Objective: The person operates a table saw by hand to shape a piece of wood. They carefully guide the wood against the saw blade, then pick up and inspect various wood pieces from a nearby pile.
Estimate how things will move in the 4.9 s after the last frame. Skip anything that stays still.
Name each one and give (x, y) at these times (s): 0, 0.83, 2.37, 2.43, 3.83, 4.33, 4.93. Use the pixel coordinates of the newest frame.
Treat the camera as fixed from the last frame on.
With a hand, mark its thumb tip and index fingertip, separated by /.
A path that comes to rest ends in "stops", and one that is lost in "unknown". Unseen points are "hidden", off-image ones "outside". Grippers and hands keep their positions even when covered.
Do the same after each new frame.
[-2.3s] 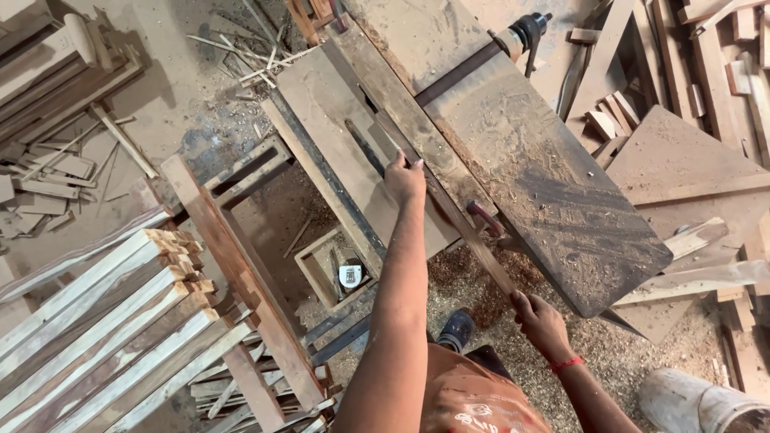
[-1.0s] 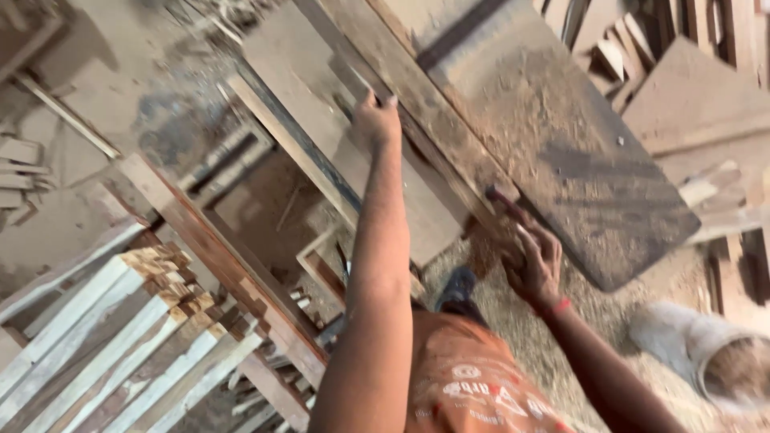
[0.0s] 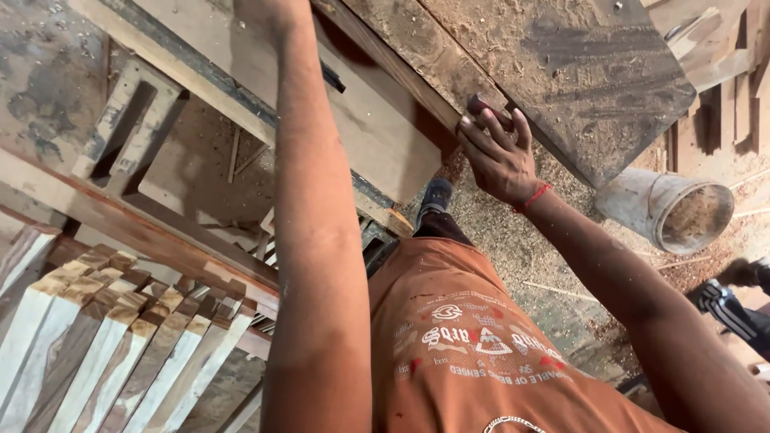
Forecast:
brown wooden strip: (375, 51) (314, 46) outside outside (396, 8) (397, 5) outside
right hand: (478, 144)/(459, 131) (429, 157)/(421, 126) (452, 84)/(435, 67) (450, 79)/(432, 63) (431, 65)/(420, 36) (433, 58)/(405, 26) (432, 54)/(400, 23)

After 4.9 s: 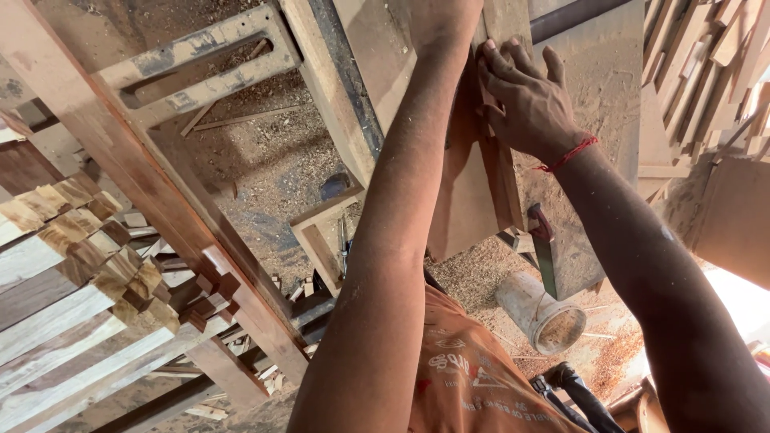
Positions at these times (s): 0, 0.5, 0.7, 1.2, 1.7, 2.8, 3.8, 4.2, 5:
brown wooden strip: (479, 34) (478, 31) (479, 33) (473, 30) outside (399, 17) outside outside (85, 342)
right hand: (489, 110)/(482, 64) (491, 110)/(481, 68) (491, 108)/(483, 68) (490, 109)/(480, 66) (489, 141)/(483, 95) (528, 182)/(498, 154) outside outside (182, 343)/(179, 311)

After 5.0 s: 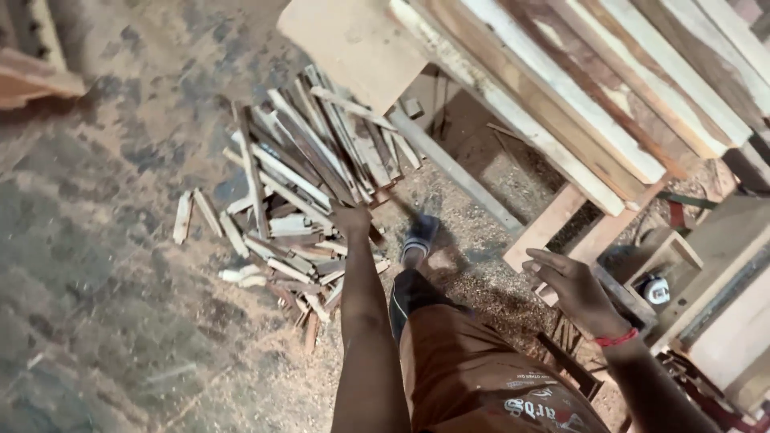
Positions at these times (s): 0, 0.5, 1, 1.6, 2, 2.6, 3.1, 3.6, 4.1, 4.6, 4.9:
pale wooden strip: (614, 60) (614, 60) (593, 31) (651, 356) outside outside outside outside outside outside outside
left hand: (365, 207)/(332, 200) (418, 258)/(395, 247) (392, 240)/(377, 232) (537, 213)/(540, 210) (642, 419)/(637, 406) outside outside outside outside/(666, 425) outside/(683, 421) outside/(689, 410)
right hand: (535, 269)/(529, 253) (648, 161)/(688, 131) (645, 163)/(660, 136) (600, 413)/(609, 414) outside outside outside outside outside outside outside

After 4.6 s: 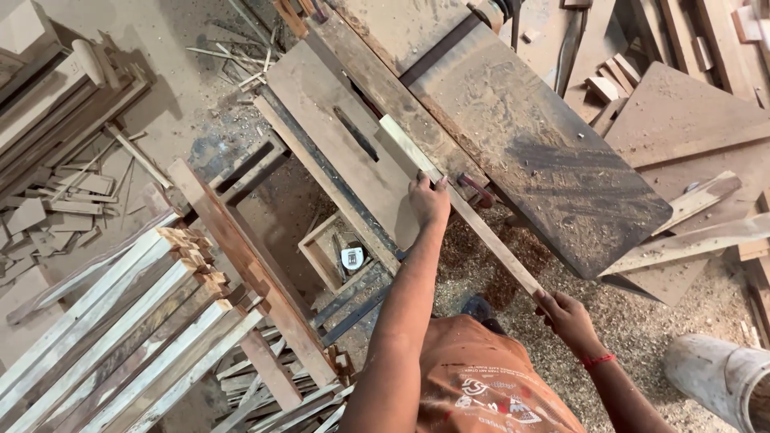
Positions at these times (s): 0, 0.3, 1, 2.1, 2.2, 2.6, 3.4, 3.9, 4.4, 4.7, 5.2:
pale wooden strip: (464, 210) (455, 201) (435, 184) (410, 167) (409, 166) (404, 163) (386, 138) (385, 135) (384, 133) (382, 128) (385, 125)
left hand: (444, 179)/(422, 173) (435, 170)/(415, 166) (415, 156)/(396, 152) (393, 141)/(377, 141) (392, 140)/(377, 140) (386, 136)/(370, 135) (382, 124)/(368, 124) (380, 119)/(367, 120) (377, 115)/(368, 119) (375, 109)/(367, 113) (368, 104)/(366, 113)
right hand: (541, 294)/(536, 310) (531, 283)/(528, 299) (512, 263)/(509, 280) (489, 243)/(491, 250) (487, 240)/(492, 246) (474, 252)/(488, 221) (494, 238)/(461, 229) (483, 234)/(457, 220) (482, 226)/(456, 213) (475, 218)/(452, 205) (465, 202)/(446, 196)

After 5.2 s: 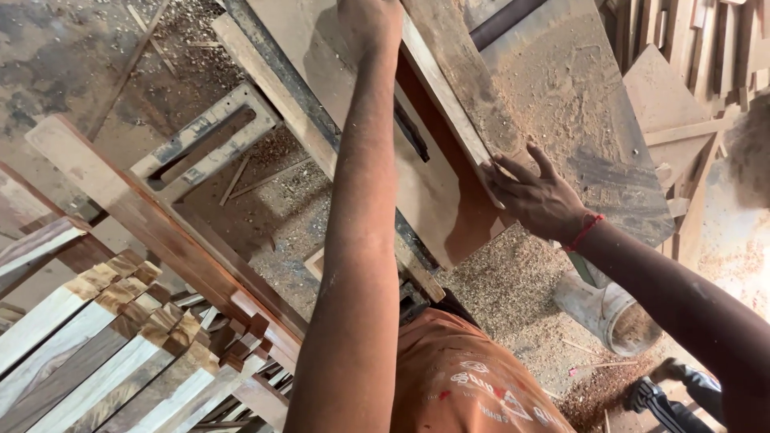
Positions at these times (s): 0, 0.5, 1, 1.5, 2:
pale wooden strip: (416, 46) (428, 58) (430, 54) (429, 42) (431, 44)
left hand: outside (441, 72)/(416, 59) (447, 71)/(422, 59) (445, 54)/(420, 50) (436, 41)/(408, 30)
right hand: (509, 200)/(486, 184) (500, 190)/(481, 161) (493, 173)/(475, 144) (479, 144)/(466, 110) (475, 132)/(465, 104)

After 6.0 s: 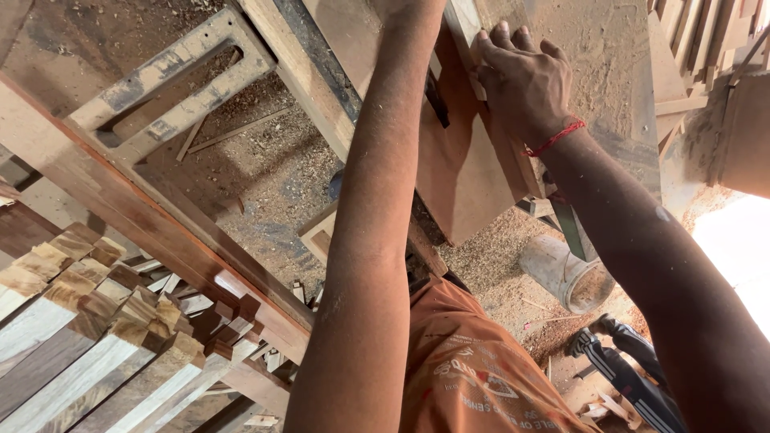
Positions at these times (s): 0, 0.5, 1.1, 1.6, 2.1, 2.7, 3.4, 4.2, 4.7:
pale wooden strip: (462, 18) (460, 1) outside outside outside (335, 147) outside (243, 334) (84, 337)
right hand: (484, 67)/(479, 35) (484, 62)/(478, 32) (480, 78)/(479, 43) (480, 74)/(478, 40) (514, 63)/(509, 28) (483, 337)/(520, 313) (476, 418)/(436, 396) (316, 297)/(298, 282) (122, 256)/(93, 248)

